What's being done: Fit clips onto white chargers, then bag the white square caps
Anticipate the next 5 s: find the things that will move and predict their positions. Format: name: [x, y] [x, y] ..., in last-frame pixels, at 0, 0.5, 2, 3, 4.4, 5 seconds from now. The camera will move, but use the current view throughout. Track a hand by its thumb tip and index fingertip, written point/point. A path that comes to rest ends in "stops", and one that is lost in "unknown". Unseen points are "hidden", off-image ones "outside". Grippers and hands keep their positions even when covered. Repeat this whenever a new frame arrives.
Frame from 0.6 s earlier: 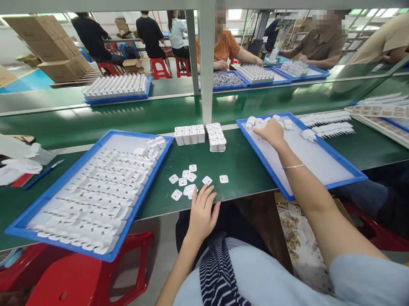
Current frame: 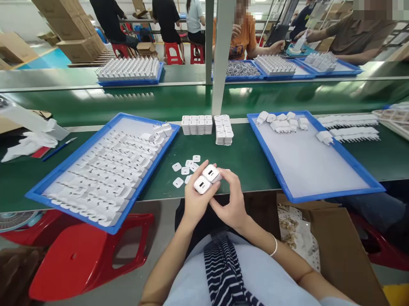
white USB charger: [212, 174] [194, 200] [211, 197] [214, 202] [202, 194] [196, 197]
white USB charger: [202, 185] [183, 208] [201, 207] [203, 211] [193, 204] [185, 209]
white square cap: [227, 172] [228, 173] [215, 197] [215, 200] [202, 193] [196, 197]
left hand: [220, 183]/[210, 162] [201, 207]/[197, 191] [214, 205]/[216, 189] [213, 207]/[218, 191] [205, 201]/[203, 187] [202, 204]/[198, 188]
right hand: [212, 195]/[219, 173] [227, 174]/[227, 171] [221, 200]/[211, 191] [216, 203]/[224, 189] [212, 177]/[215, 172] [214, 178]/[214, 174]

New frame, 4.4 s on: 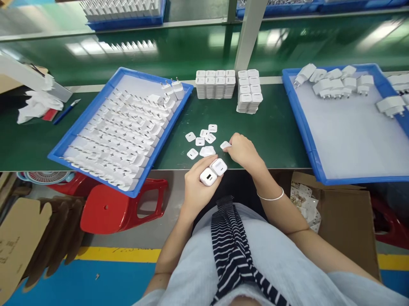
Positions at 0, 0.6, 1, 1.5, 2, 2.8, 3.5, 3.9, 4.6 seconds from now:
white USB charger: [219, 167] [214, 171] [217, 169] [233, 156] [232, 158] [232, 160] [231, 160] [232, 163] [230, 165]
white USB charger: [208, 177] [200, 182] [204, 180] [223, 171] [223, 173] [224, 174] [224, 174] [220, 173] [218, 175]
white square cap: [219, 167] [214, 170] [217, 168] [234, 155] [234, 156] [233, 159] [232, 159] [232, 162] [230, 164]
white square cap: [225, 145] [225, 148] [231, 152] [229, 171] [227, 173] [226, 175] [225, 173] [221, 173] [219, 174]
left hand: [221, 174]/[220, 159] [220, 178]/[217, 161] [223, 176]/[220, 159] [239, 167]/[232, 148] [234, 168]/[231, 149] [234, 169]/[233, 152] [232, 168]/[233, 152] [236, 169]/[236, 153] [228, 173]/[233, 156]
right hand: [227, 149]/[230, 144] [229, 150]/[229, 146] [232, 154]/[233, 151] [231, 175]/[239, 173] [227, 176]/[236, 174] [226, 177]/[243, 167] [223, 177]/[243, 168] [231, 170]/[243, 168] [223, 180]/[237, 171]

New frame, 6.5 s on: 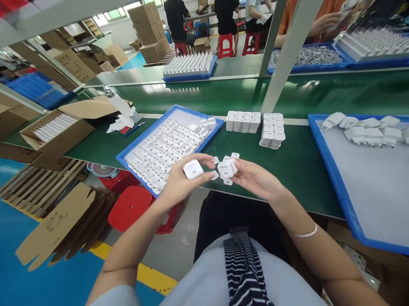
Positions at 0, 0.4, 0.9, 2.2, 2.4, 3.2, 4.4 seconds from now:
white USB charger: [228, 168] [198, 114] [196, 111] hidden hidden hidden hidden
white USB charger: [193, 169] [179, 108] [186, 120] hidden hidden hidden hidden
left hand: [216, 174]/[212, 158] [185, 114]/[182, 108] [186, 126]/[194, 124] [186, 121]/[188, 125] [188, 121]/[190, 125] [146, 120]/[150, 124] [135, 193]/[150, 187]
right hand: [233, 162]/[228, 161] [201, 114]/[198, 110] [199, 110]/[196, 107] [196, 120]/[193, 118] [208, 130]/[198, 123] unknown

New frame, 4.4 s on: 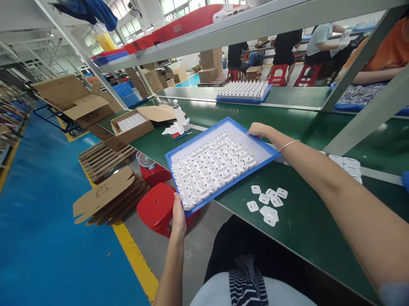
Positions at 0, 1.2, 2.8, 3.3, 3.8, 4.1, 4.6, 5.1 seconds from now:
blue tray of white chargers: [216, 163] [224, 182] [221, 157] stops
pair of white USB chargers: hidden hidden hidden outside outside [371, 245] [252, 218] [252, 217]
right hand: [245, 136]/[248, 137] [233, 213]/[227, 229] [268, 259]/[243, 245] outside outside [351, 253]/[404, 250] [288, 205]/[281, 199] [273, 187]/[274, 185]

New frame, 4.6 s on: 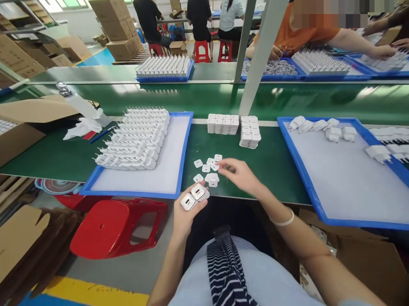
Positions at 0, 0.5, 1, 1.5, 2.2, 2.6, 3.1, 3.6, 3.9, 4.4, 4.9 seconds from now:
pair of white USB chargers: [194, 197] [194, 197] [193, 194] [204, 192] [217, 195] [214, 196] [209, 192] [203, 191] [201, 192] [212, 196] [221, 193]
white square cap: [215, 166] [215, 166] [203, 163] [230, 182] [225, 187] [222, 188] [215, 185] [209, 187] [209, 190] [221, 193] [228, 185]
white square cap: hidden hidden hidden [213, 165] [213, 165] [213, 165] [213, 165] [213, 165] [213, 164] [219, 175] [227, 197]
left hand: [208, 201]/[199, 183] [203, 197]/[198, 183] [202, 195]/[196, 181] [213, 192]/[210, 176] [224, 193]/[226, 175] [219, 193]/[223, 177] [219, 193]/[216, 175] [212, 194]/[208, 180] [213, 197]/[210, 182] [226, 203]/[223, 184] [232, 196]/[232, 181]
right hand: [219, 172]/[214, 170] [210, 162]/[212, 160] [205, 163]/[204, 162] [230, 185]/[229, 182] [227, 190]/[224, 181] [222, 191]/[223, 175] [214, 190]/[222, 177] [215, 167]/[213, 162] [214, 165]/[213, 167] [221, 175]/[219, 172] [233, 198]/[227, 190]

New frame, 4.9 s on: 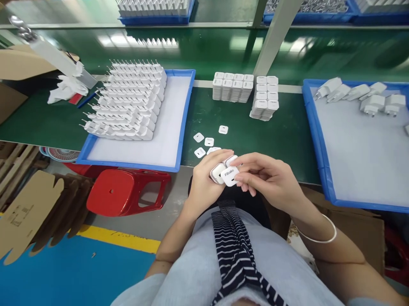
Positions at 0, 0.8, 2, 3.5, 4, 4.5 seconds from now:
pair of white USB chargers: [223, 170] [225, 175] [221, 174] hidden [149, 147] [149, 147]
white square cap: [231, 161] [234, 165] [228, 169] hidden hidden hidden
white square cap: [230, 175] [224, 177] [214, 176] hidden hidden hidden
pair of white USB chargers: [334, 90] [334, 90] [334, 90] [334, 90] [327, 93] [260, 151]
right hand: [236, 176]/[231, 167] [227, 178]/[228, 169] [226, 172]/[235, 165] [340, 90]/[356, 87] [320, 92]/[350, 84] [247, 165]/[287, 139]

